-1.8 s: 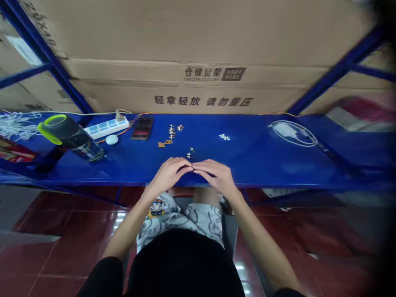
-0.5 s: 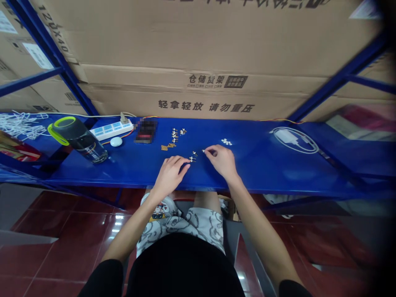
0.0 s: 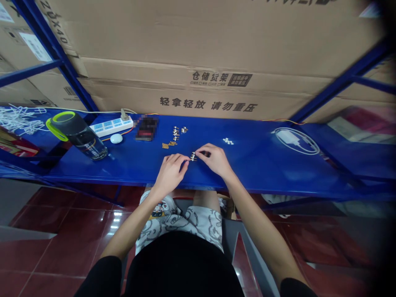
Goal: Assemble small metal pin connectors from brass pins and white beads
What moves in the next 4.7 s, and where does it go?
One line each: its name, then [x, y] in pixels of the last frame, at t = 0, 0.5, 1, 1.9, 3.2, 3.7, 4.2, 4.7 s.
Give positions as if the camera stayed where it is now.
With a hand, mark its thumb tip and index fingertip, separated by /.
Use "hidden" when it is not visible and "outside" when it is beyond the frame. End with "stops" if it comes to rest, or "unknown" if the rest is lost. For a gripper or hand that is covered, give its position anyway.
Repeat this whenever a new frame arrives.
bunch of assembled pin connectors: [192, 158] [192, 158] [192, 158] [192, 158] [192, 158] [192, 153] [183, 135] [183, 135]
left hand: [188, 162]/[191, 162] [185, 162]/[189, 161] [186, 164]/[187, 157] [186, 164]/[185, 155] [186, 164]/[185, 154] [186, 164]/[184, 155] [185, 164]/[184, 154] [184, 163]/[176, 154]
right hand: [197, 152]/[195, 154] [202, 155]/[198, 154] [209, 163]/[204, 155] [209, 163]/[204, 156] [200, 164]/[197, 155] [192, 154]/[188, 152] [182, 137]/[179, 135] [188, 137]/[183, 134]

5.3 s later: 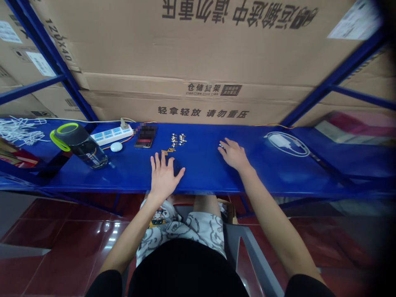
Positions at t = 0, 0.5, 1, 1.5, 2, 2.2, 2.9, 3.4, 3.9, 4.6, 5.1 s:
brass pin: hidden [177, 159] [183, 167] [186, 172] [189, 173] [192, 171] stops
white bead: hidden hidden hidden hidden [203, 169] [202, 171] [198, 174] stops
left hand: [184, 168]/[174, 160] [182, 168]/[182, 163] [181, 168]/[185, 165] [185, 170]/[186, 169] [188, 172]/[189, 172] [191, 171]/[192, 166] [194, 174]/[195, 167] [193, 175]/[196, 168] [194, 173]/[197, 169] [196, 173]/[194, 167] [194, 173]/[193, 174]
right hand: [220, 148]/[219, 142] [213, 162]/[209, 158] [210, 168]/[207, 169] [210, 169]/[205, 169] [207, 170]/[204, 169] [203, 172]/[203, 172] [198, 175]/[198, 173] [197, 174]/[194, 175] stops

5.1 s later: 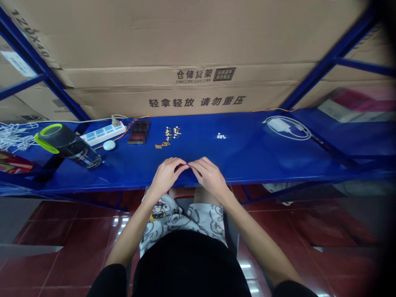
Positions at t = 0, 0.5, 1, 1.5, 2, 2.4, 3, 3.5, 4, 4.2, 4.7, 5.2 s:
left hand: [189, 166]/[188, 167] [189, 167]/[187, 168] [188, 166]/[188, 167] [189, 167]/[189, 168] [189, 168]/[189, 168] [178, 161]/[182, 157] [178, 162]/[182, 157] [178, 162]/[181, 157] [178, 162]/[181, 157] [177, 162]/[181, 157] [177, 161]/[170, 151] [176, 160]/[176, 156]
right hand: [193, 168]/[186, 166] [194, 167]/[187, 160] [194, 169]/[188, 169] [193, 167]/[188, 167] [191, 168]/[188, 169] [190, 167]/[187, 168] [201, 162]/[197, 155] [200, 162]/[197, 156] [200, 161]/[197, 155] [200, 161]/[197, 156] [215, 153]/[211, 147] [217, 148]/[214, 142]

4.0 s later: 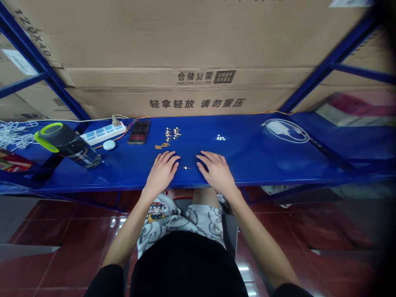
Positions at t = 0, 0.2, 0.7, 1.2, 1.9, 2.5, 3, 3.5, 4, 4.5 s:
brass pin: hidden hidden hidden [168, 153] [177, 162] [183, 165] [187, 163] [189, 167] stops
white bead: hidden hidden hidden hidden [196, 161] [197, 163] [194, 164] [191, 167] stops
left hand: [177, 163]/[181, 158] [177, 163]/[180, 158] [177, 162]/[170, 152] [175, 161]/[176, 157] [175, 161]/[178, 159] [180, 164]/[181, 165] [184, 164]/[186, 164] [188, 168]/[189, 168] [188, 169]/[191, 166] [190, 171]/[191, 167]
right hand: [200, 163]/[197, 157] [200, 163]/[197, 157] [215, 154]/[210, 149] [216, 150]/[213, 144] [202, 164]/[196, 159] [201, 163]/[195, 163] [195, 167]/[195, 167] [193, 169]/[193, 169] [194, 167]/[194, 167] [195, 167]/[195, 167]

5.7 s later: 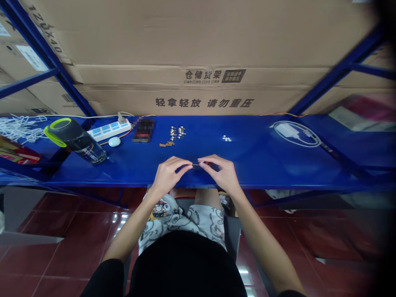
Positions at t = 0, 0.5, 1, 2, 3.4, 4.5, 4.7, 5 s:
right hand: [201, 163]/[198, 161] [200, 169]/[197, 170] [201, 171]/[194, 170] [203, 172]/[196, 168] [202, 168]/[198, 165] [198, 170]/[196, 170] stops

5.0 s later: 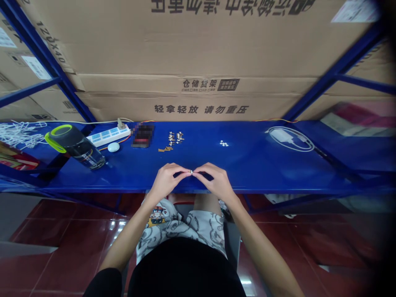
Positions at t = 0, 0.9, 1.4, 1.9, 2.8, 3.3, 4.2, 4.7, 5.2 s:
brass pin: hidden hidden hidden hidden hidden hidden [167, 149] [166, 150] [174, 169]
left hand: [191, 174]/[192, 173] [180, 168]/[187, 165] [180, 168]/[187, 165] [180, 169]/[183, 161] [180, 168]/[183, 161] [183, 169]/[180, 171] [166, 162]/[169, 152] [166, 161]/[169, 153] [172, 167]/[176, 159]
right hand: [195, 173]/[193, 174] [196, 169]/[193, 170] [195, 170]/[191, 170] [202, 166]/[199, 159] [202, 167]/[199, 158] [202, 167]/[199, 160] [202, 167]/[199, 160] [215, 159]/[213, 149] [221, 156]/[218, 150]

